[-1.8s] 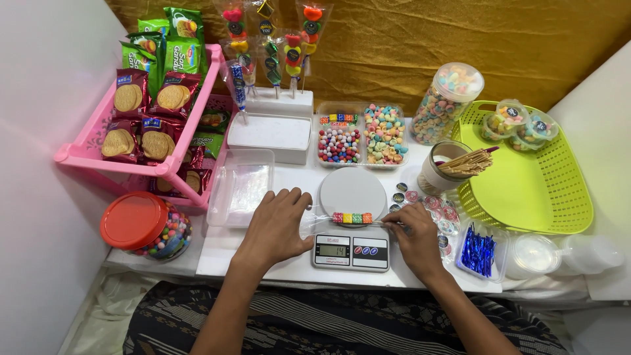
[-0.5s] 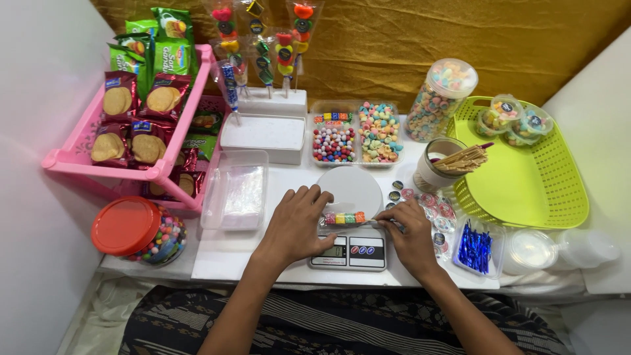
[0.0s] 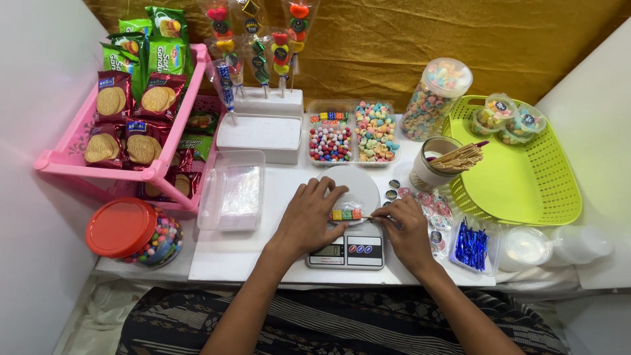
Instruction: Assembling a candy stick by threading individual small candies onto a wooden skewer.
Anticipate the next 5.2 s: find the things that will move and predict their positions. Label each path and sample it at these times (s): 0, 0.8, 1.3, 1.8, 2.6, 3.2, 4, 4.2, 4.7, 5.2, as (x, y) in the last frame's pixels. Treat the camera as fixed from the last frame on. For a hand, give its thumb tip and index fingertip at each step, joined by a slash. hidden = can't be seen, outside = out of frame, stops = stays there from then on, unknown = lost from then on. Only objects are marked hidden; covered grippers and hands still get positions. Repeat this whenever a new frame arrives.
wooden skewer with colorful cube candies: (345, 214) (346, 214) (344, 212) (349, 212) (336, 210) stops
clear plastic candy bag: (340, 210) (346, 208) (347, 206) (357, 209) (337, 208) (341, 205) (344, 205) stops
left hand: (345, 225)/(346, 190) (341, 230)/(352, 207) (345, 228)/(361, 209) (353, 228)/(370, 220) (316, 210)/(299, 187) (328, 213)/(312, 185) (331, 213)/(331, 192) (331, 212)/(331, 190) (336, 209)/(333, 192) (342, 210)/(342, 194)
right hand: (374, 215)/(371, 215) (374, 218)/(372, 214) (385, 224)/(386, 221) (380, 221)/(380, 219) (384, 218)/(382, 216) (384, 216)/(382, 216) (379, 215)/(376, 215) stops

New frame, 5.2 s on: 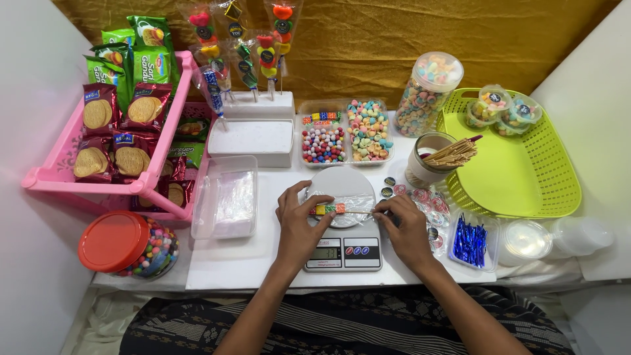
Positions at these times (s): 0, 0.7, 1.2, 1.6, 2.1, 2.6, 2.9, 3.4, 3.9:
left hand: (335, 211)/(333, 196) (335, 213)/(338, 198) (338, 212)/(339, 201) (340, 212)/(340, 201) (341, 209)/(342, 202) (343, 229)/(347, 212) (342, 225)/(346, 214) (345, 225)/(346, 215) (345, 217)/(346, 212)
right hand: (371, 213)/(371, 213) (372, 212)/(371, 212) (372, 214)/(371, 213) (372, 213)/(372, 212) (372, 213)/(372, 213) (371, 213)/(372, 211) (350, 230)/(349, 219) (348, 218)/(348, 218) (348, 213)/(350, 213)

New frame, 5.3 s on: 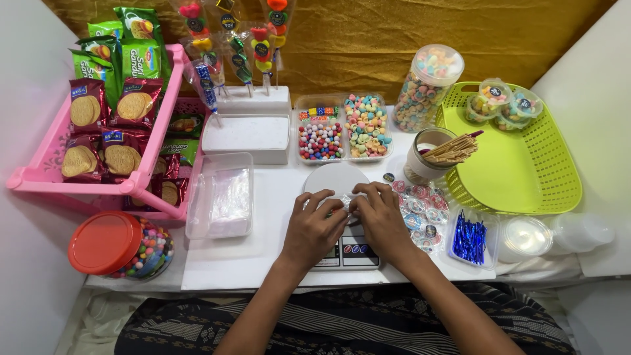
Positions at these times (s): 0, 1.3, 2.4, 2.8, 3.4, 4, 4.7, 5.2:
clear plastic candy bag: (346, 201) (349, 210) hidden hidden hidden (339, 217) (329, 213) (331, 217)
left hand: (347, 217)/(345, 215) (347, 218)/(348, 217) (346, 220)/(348, 217) (346, 221)/(348, 219) (346, 219)/(348, 218) (348, 219)/(347, 210) (313, 209)/(302, 197) (314, 212)/(316, 212)
right hand: (351, 207)/(352, 209) (348, 206)/(347, 206) (353, 211)/(352, 212) (353, 212)/(353, 208) (350, 210)/(350, 214) (351, 220)/(350, 219) (352, 220)/(351, 218) (356, 222)/(356, 222)

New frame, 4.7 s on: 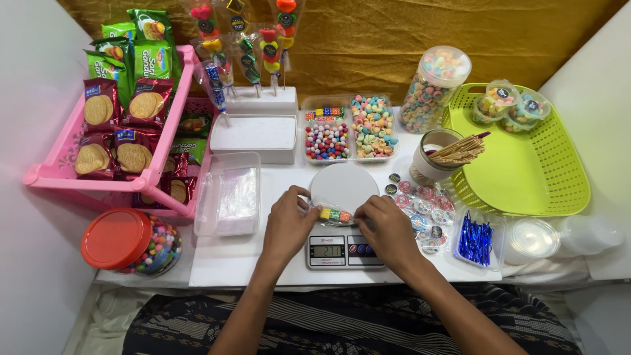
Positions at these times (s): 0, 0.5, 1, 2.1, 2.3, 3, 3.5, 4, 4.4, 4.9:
wooden skewer with colorful cube candies: (332, 214) (335, 217) (331, 227) (349, 210) (353, 205) (355, 203) (340, 214) (347, 210) (360, 214) (378, 229)
clear plastic candy bag: (334, 213) (337, 217) (334, 226) (348, 207) (352, 203) (353, 202) (340, 211) (347, 208) (361, 212) (380, 227)
left hand: (319, 209)/(308, 198) (319, 212)/(322, 213) (326, 221)/(327, 220) (346, 222)/(340, 218) (334, 212)/(334, 211) (337, 207)/(327, 184) (366, 232)/(365, 218) (366, 232)/(365, 233) (371, 238)/(366, 242) (383, 257)/(385, 256)
right hand: (358, 221)/(357, 218) (362, 222)/(361, 223) (360, 229)/(356, 230) (380, 211)/(379, 213) (384, 208)/(383, 211) (383, 211)/(381, 211) (365, 234)/(365, 228) (364, 242)/(361, 234) (376, 225)/(377, 216) (396, 219)/(393, 219)

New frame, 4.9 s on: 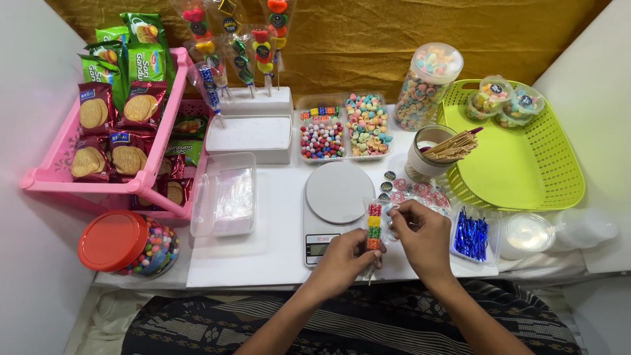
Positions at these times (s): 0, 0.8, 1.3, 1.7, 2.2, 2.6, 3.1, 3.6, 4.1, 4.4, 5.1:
wooden skewer with colorful cube candies: (374, 227) (386, 244) (388, 238) (386, 229) (376, 218) (376, 217) (374, 219) (374, 217) (374, 217) (374, 217) (350, 188)
clear plastic candy bag: (376, 225) (387, 243) (389, 238) (387, 229) (377, 217) (376, 217) (374, 218) (374, 216) (374, 216) (374, 216) (350, 187)
left hand: (379, 254)/(382, 254) (382, 272)/(390, 271) (385, 266)/(386, 266) (380, 257)/(378, 263) (373, 243)/(373, 251) (372, 245)/(371, 254) (366, 246)/(372, 256) (367, 248)/(367, 256) (359, 240)/(370, 255) (364, 244)/(374, 254) (354, 215)/(360, 221)
right hand: (392, 216)/(389, 217) (394, 217)/(391, 221) (399, 214)/(399, 220) (401, 203)/(395, 206) (374, 242)/(368, 229) (371, 240)/(369, 230) (370, 242)/(373, 238) (369, 239)/(370, 235) (370, 240)/(372, 236) (370, 241)/(373, 237) (359, 219)/(355, 209)

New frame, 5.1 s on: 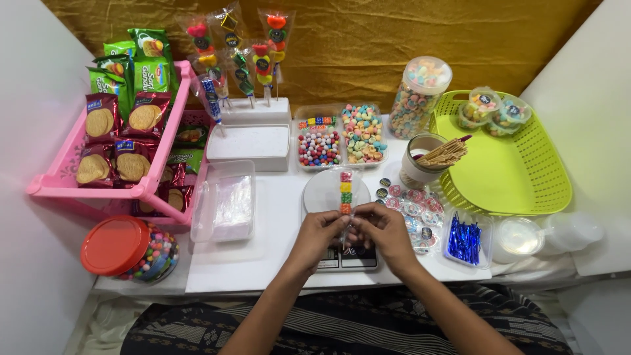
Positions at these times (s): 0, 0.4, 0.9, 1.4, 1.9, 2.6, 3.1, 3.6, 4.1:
wooden skewer with colorful cube candies: (345, 192) (349, 191) (350, 194) (349, 191) (346, 197) (329, 204) (338, 203) (351, 213) (342, 206)
clear plastic candy bag: (345, 191) (349, 190) (351, 193) (350, 189) (346, 195) (328, 202) (338, 201) (351, 211) (342, 204)
left hand: (349, 218)/(355, 224) (351, 216)/(356, 218) (354, 221)/(348, 220) (352, 217)/(349, 217) (352, 225)/(347, 216) (349, 228)/(351, 227) (351, 228)/(355, 227) (364, 239)/(364, 236) (356, 231)/(354, 227)
right hand: (354, 222)/(351, 212) (352, 218)/(353, 214) (351, 220)/(353, 218) (349, 223)/(348, 215) (349, 237)/(349, 222) (350, 239)/(348, 230) (350, 240)/(350, 232) (354, 226)/(358, 225) (415, 198)/(414, 196)

